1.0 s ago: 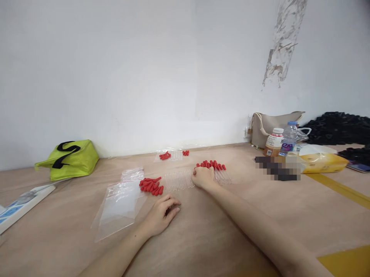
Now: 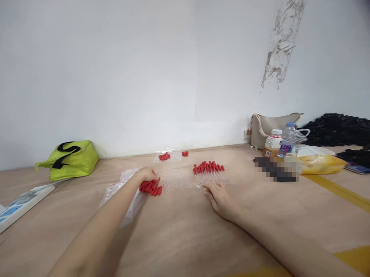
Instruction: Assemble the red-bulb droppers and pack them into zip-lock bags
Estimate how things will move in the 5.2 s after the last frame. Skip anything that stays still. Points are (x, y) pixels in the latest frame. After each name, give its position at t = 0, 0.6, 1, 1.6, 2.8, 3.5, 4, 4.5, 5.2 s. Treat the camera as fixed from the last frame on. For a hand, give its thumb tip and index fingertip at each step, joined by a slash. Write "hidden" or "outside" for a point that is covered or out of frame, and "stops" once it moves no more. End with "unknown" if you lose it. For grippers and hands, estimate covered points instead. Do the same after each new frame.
red rubber bulb: hidden (174, 194) (176, 198) (177, 199) (176, 208) (190, 179) (196, 170) (195, 170) hidden
clear glass dropper tube: (201, 187) (198, 185) (189, 193) (188, 199) (187, 206) (196, 187) hidden hidden hidden
right hand: (208, 192)/(202, 189) (202, 189)/(200, 190) (197, 196)/(195, 197) (196, 200)/(194, 202) (191, 203)/(194, 210) (200, 189)/(202, 196) (200, 171)/(202, 176) (193, 172)/(196, 175) (189, 178)/(192, 176)

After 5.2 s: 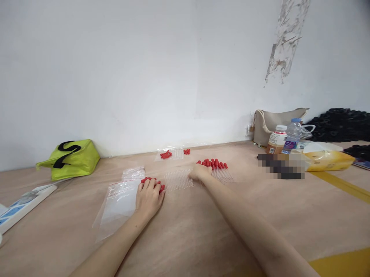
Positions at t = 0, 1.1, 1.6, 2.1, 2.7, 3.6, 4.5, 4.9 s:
red rubber bulb: hidden (182, 199) (183, 197) (181, 202) (183, 210) (199, 174) (197, 168) hidden
clear glass dropper tube: hidden (196, 197) (194, 198) (192, 201) (193, 208) (205, 182) (201, 177) hidden
left hand: (163, 189)/(161, 190) (185, 200)/(186, 203) (186, 199)/(187, 202) (186, 202)/(188, 206) (189, 210)/(189, 213) (181, 204)/(184, 199) (181, 204)/(184, 204) (182, 204)/(185, 204)
right hand: (192, 177)/(194, 174) (203, 200)/(200, 201) (200, 201)/(201, 203) (200, 203)/(197, 205) (200, 205)/(201, 211) (208, 185)/(209, 191) (202, 168)/(206, 174) (196, 174)/(199, 177)

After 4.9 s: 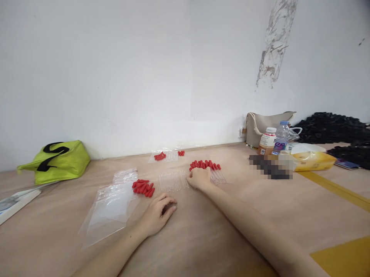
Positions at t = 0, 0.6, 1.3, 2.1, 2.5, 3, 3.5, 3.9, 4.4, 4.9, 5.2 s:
red rubber bulb: hidden hidden (174, 205) (174, 198) (175, 203) (172, 209) (176, 200) (185, 166) (186, 170) stops
clear glass dropper tube: hidden hidden (190, 190) (185, 198) (185, 203) (184, 209) (188, 206) (189, 174) hidden hidden hidden
left hand: (175, 206)/(178, 206) (153, 193)/(151, 189) (172, 206)/(177, 203) (177, 201)/(178, 202) (178, 204)/(180, 208) (180, 211)/(181, 215) (174, 208)/(179, 193) (175, 211)/(180, 210) stops
right hand: (190, 176)/(193, 178) (188, 177)/(190, 179) (199, 193)/(193, 190) (194, 202)/(190, 203) (192, 205)/(190, 208) (191, 207)/(193, 213) (195, 203)/(197, 210) (190, 174)/(192, 179) (187, 175)/(190, 178) (183, 178)/(186, 177) (186, 176)/(188, 179)

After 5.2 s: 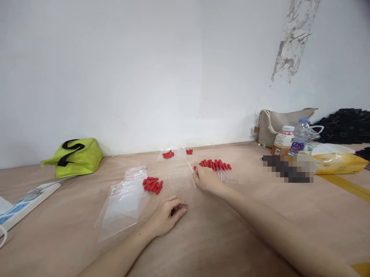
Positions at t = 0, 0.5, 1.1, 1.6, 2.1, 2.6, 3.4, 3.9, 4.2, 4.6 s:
red rubber bulb: hidden (153, 179) (182, 202) (181, 198) (182, 198) (184, 203) (185, 210) (189, 200) (200, 169) (199, 168)
clear glass dropper tube: (191, 169) (197, 194) (200, 190) (197, 194) (193, 197) (193, 202) (193, 208) (199, 205) (207, 175) hidden
left hand: (185, 208)/(189, 207) (150, 181)/(147, 182) (180, 202)/(180, 203) (184, 199)/(186, 201) (184, 199)/(186, 202) (186, 203)/(187, 208) (189, 210)/(189, 213) (184, 203)/(188, 195) (184, 204)/(187, 203) (184, 206)/(182, 208)
right hand: (196, 174)/(198, 177) (206, 197)/(200, 196) (210, 193)/(206, 193) (206, 195)/(199, 193) (202, 199)/(196, 200) (201, 202)/(195, 204) (200, 207)/(202, 213) (205, 203)/(208, 208) (207, 174)/(209, 181) (199, 172)/(201, 177)

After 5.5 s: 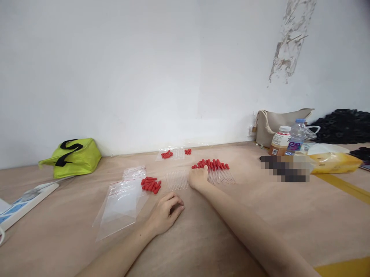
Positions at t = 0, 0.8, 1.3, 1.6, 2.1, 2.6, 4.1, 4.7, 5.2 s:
red rubber bulb: hidden (147, 176) (181, 201) (180, 201) (181, 199) (184, 205) (196, 169) (196, 169) hidden
clear glass dropper tube: hidden (200, 187) (200, 192) (196, 194) (192, 198) (192, 203) hidden hidden hidden
left hand: (182, 207)/(183, 209) (153, 178)/(150, 178) (179, 200)/(181, 198) (183, 201)/(184, 204) (184, 201)/(185, 202) (186, 205)/(187, 211) (179, 206)/(183, 206) stops
right hand: (193, 176)/(193, 179) (208, 193)/(203, 189) (208, 194)/(205, 194) (204, 197)/(202, 198) (199, 201)/(197, 202) (198, 201)/(195, 203) (200, 171)/(202, 177) (195, 172)/(199, 176) (186, 177)/(189, 177)

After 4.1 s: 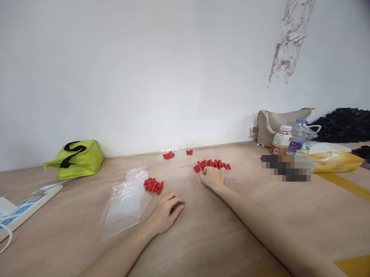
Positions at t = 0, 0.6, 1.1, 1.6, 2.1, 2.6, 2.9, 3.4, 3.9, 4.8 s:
red rubber bulb: hidden hidden hidden hidden (147, 181) (176, 186) (186, 201) (181, 198) (183, 200) (184, 207)
clear glass dropper tube: hidden hidden hidden (192, 170) (200, 190) (200, 190) (199, 195) (195, 196) (194, 199) (194, 205)
left hand: (182, 205)/(186, 205) (183, 205)/(186, 204) (182, 205)/(186, 204) (168, 190)/(168, 191) (146, 181)/(145, 182) (168, 187)/(170, 189) (185, 202)/(186, 196) (184, 199)/(185, 200) (185, 201)/(188, 202) (190, 208)/(191, 209)
right hand: (202, 171)/(204, 177) (198, 172)/(201, 176) (188, 177)/(191, 177) (196, 176)/(197, 179) (208, 194)/(204, 192) (209, 194)/(205, 193) (208, 195)/(206, 196) (204, 197)/(201, 197) (203, 199)/(200, 200) (199, 203)/(200, 210)

